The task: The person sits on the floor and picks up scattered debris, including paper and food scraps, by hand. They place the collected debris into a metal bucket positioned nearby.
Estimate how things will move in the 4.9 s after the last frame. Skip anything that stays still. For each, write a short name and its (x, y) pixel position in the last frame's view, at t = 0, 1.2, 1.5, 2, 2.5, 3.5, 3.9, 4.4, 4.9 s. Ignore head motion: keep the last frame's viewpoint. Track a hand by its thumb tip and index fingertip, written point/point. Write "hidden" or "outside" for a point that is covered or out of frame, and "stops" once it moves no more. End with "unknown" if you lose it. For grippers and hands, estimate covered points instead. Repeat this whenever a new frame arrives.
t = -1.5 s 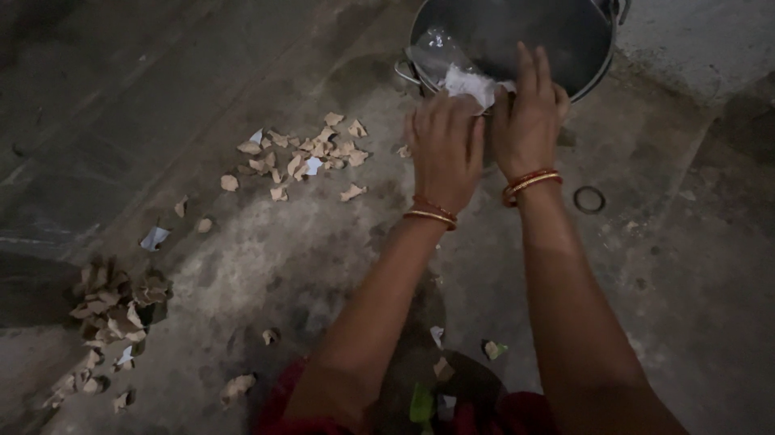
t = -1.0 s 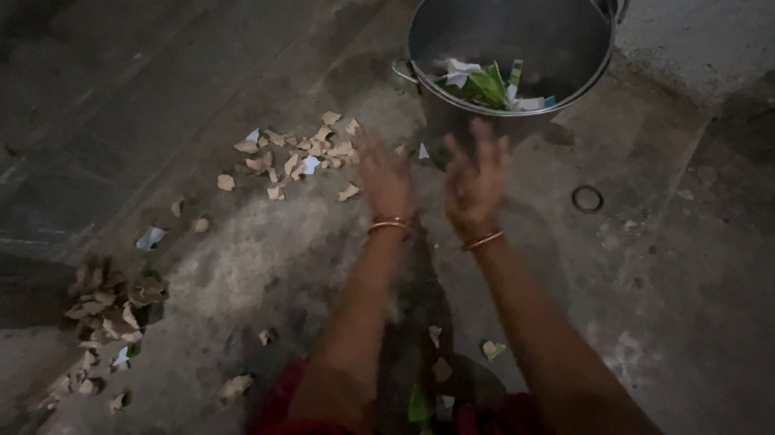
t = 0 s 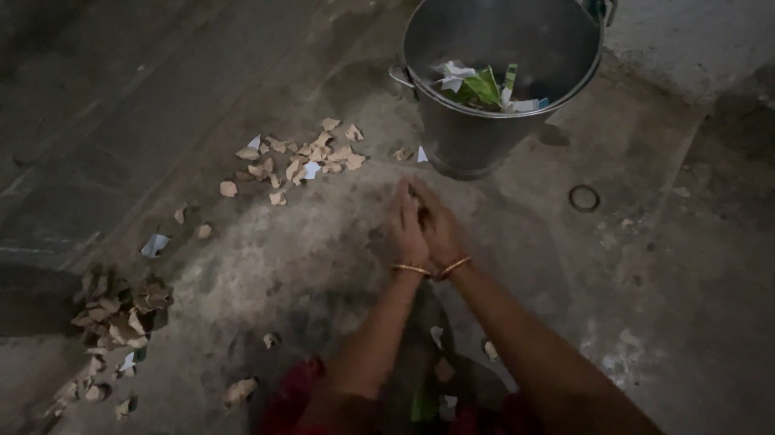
handful of brown cardboard scraps: (328, 153) (328, 153) (328, 153) (328, 153) (314, 147) (427, 205) (437, 201) (436, 184) (498, 103)
cluster of brown cardboard scraps: (298, 166) (298, 166) (298, 166) (298, 166) (291, 148) (373, 186) (364, 218) stops
left hand: (409, 198)/(409, 184) (401, 164)/(372, 140) (379, 185)/(361, 159) (402, 175)/(403, 161) (321, 159)/(306, 144) (381, 198)/(373, 195) (431, 205)/(432, 203) (413, 164)/(413, 168) (494, 110)/(496, 88)
right hand: (417, 207)/(414, 179) (431, 202)/(429, 173) (436, 232)/(446, 209) (439, 230)/(443, 207) (439, 229)/(443, 206) (452, 214)/(449, 206) (443, 213)/(443, 209) (427, 180)/(432, 174) (482, 110)/(485, 98)

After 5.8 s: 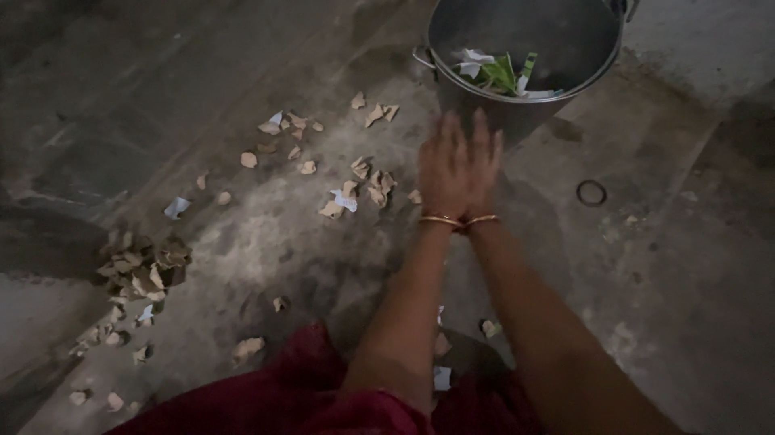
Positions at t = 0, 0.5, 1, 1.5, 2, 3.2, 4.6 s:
small brown cardboard scrap: (414, 197) (429, 194) (440, 210) (431, 207) (463, 86) hidden hidden
tan cardboard scrap: hidden hidden hidden hidden hidden (394, 181) (417, 190)
left hand: (464, 149)/(451, 121) (429, 188)/(423, 188) (438, 211)/(435, 203) (429, 204)/(425, 202) (454, 104)/(453, 88) (406, 212)/(404, 192) (433, 200)/(431, 204)
right hand: (447, 158)/(455, 128) (425, 203)/(423, 193) (441, 217)/(439, 206) (434, 213)/(430, 199) (465, 104)/(466, 79) (436, 216)/(433, 205) (442, 201)/(442, 198)

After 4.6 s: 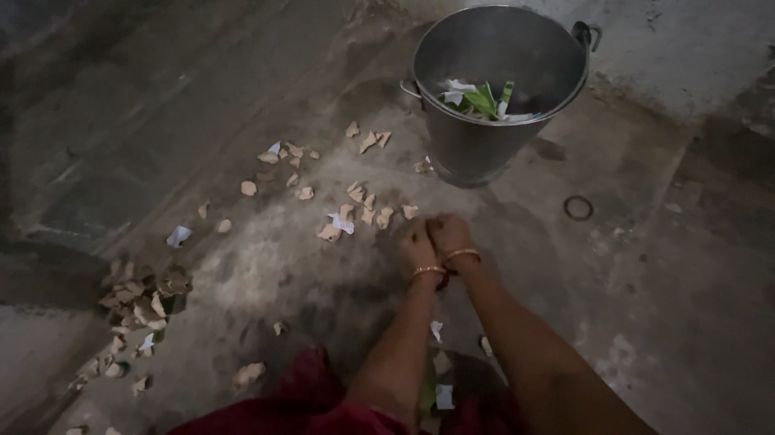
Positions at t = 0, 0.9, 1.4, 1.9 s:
left hand: (424, 219)/(422, 223) (448, 120)/(447, 103) (425, 221)/(421, 211) (413, 203)/(415, 208)
right hand: (432, 220)/(432, 218) (474, 123)/(482, 92) (444, 226)/(458, 201) (419, 221)/(419, 206)

